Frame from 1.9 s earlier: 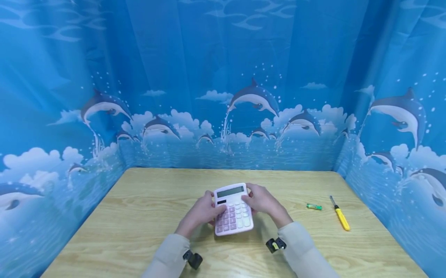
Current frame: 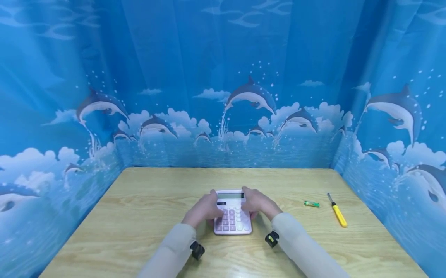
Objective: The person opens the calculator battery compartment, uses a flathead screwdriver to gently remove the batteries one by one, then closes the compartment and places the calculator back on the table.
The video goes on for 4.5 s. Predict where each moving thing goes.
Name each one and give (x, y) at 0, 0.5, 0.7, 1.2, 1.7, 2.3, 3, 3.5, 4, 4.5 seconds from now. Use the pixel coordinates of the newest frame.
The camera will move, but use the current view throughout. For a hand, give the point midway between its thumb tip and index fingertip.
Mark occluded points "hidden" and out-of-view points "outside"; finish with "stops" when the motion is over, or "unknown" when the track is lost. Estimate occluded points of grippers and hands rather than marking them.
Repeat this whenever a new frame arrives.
pink and white calculator: (232, 212) (233, 210) (232, 210) (232, 210) (232, 207) (233, 204) (231, 201) (231, 200) (231, 200) hidden
left hand: (217, 203) (219, 199) (220, 200) (221, 202) (221, 199) (221, 196) (219, 192) stops
right hand: (243, 198) (246, 196) (248, 196) (245, 201) (244, 199) (243, 195) (241, 191) stops

